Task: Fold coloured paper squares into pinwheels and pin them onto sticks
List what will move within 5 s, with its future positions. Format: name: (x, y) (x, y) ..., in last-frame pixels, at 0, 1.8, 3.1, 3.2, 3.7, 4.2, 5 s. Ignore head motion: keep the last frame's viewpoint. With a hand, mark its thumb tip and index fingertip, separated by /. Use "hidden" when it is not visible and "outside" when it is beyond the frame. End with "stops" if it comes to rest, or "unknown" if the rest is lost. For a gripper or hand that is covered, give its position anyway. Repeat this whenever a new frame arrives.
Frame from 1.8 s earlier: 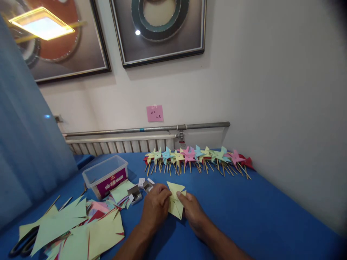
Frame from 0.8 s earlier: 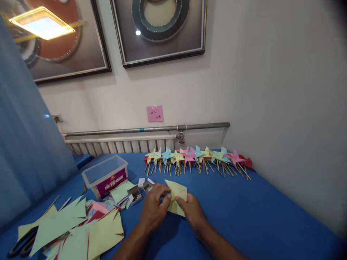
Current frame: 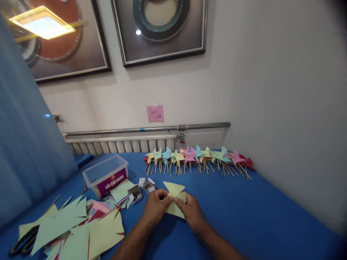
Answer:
right hand: (172, 196)/(171, 196) (176, 199)/(171, 198) (175, 195)/(176, 196) (175, 195)/(176, 195) (175, 195)/(176, 187) (178, 188)/(176, 192) (173, 192)/(177, 184)

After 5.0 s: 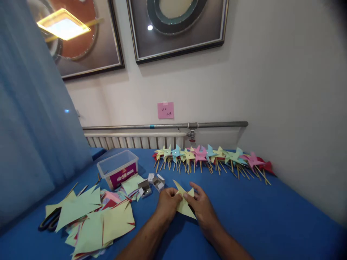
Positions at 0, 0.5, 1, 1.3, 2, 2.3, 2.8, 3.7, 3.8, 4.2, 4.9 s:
pale yellow pinwheel paper: (183, 199) (187, 200) (187, 200) (180, 194) (179, 189) (180, 189) (182, 189) (185, 193) stops
left hand: (188, 194)/(182, 199) (190, 192)/(185, 199) (190, 195)/(184, 200) (182, 189)/(177, 192) (181, 188)/(176, 190) (181, 188)/(176, 190) (185, 189)/(179, 193) (185, 189)/(181, 196) (185, 189)/(180, 196) (183, 190)/(181, 195) (150, 184)/(151, 188)
right hand: (185, 191)/(189, 183) (187, 191)/(190, 187) (186, 192)/(189, 187) (185, 194)/(188, 180) (181, 199)/(175, 198) (179, 201)/(172, 195) (184, 191)/(184, 195) (182, 191)/(181, 189) (181, 191)/(180, 188) (182, 192)/(182, 190) (185, 191)/(184, 191)

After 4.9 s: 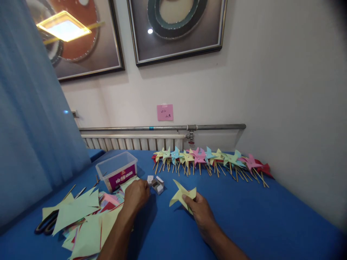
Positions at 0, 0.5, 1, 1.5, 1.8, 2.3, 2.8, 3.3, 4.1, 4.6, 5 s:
left hand: (147, 186)/(148, 190) (141, 192)/(144, 193) (141, 186)/(142, 190) (144, 186)/(145, 189) (148, 182)/(149, 185) (166, 200)/(170, 203) (164, 204)/(168, 211) (162, 193)/(165, 195) (179, 200)/(180, 202) (180, 200)/(179, 201) (178, 199)/(178, 200)

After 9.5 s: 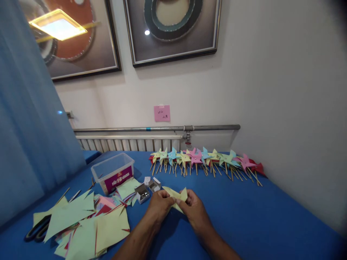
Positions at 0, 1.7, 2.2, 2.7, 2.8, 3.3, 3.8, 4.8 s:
pale yellow pinwheel paper: (176, 198) (174, 201) (174, 205) (177, 199) (178, 197) (183, 196) stops
thin wooden stick: hidden hidden hidden hidden hidden (174, 194) (176, 202) (177, 203)
left hand: (179, 198)/(172, 201) (129, 164)/(130, 166) unknown
right hand: (175, 198)/(179, 196) (174, 200)/(176, 200) (175, 205)/(173, 201) (177, 198)/(176, 195) (178, 196)/(178, 193) (184, 196)/(183, 193) stops

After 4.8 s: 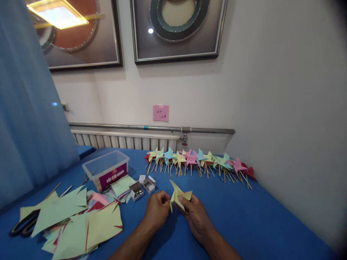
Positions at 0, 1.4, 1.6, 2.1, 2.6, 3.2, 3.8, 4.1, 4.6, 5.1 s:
pale yellow pinwheel paper: (178, 195) (179, 195) (179, 195) (179, 195) (178, 194) (187, 189) (187, 189) (187, 189) (175, 175) (200, 169)
thin wooden stick: (171, 201) (170, 201) (170, 201) (171, 201) (170, 201) (173, 199) (176, 202) (176, 202) (167, 188) (188, 180)
left hand: (173, 201)/(170, 205) (173, 199)/(169, 204) (172, 199)/(170, 204) (171, 200)/(169, 205) (169, 201)/(170, 206) (168, 201)/(169, 205) (167, 206)/(170, 209) (167, 207)/(170, 210) (162, 195)/(162, 201) (189, 185)/(184, 187)
right hand: (178, 194)/(179, 194) (178, 194)/(179, 193) (178, 195)/(179, 194) (178, 194)/(178, 193) (177, 193)/(178, 193) (185, 189)/(188, 188) (185, 189)/(188, 187) (185, 188)/(187, 187) (181, 190)/(182, 197) (177, 197)/(175, 203)

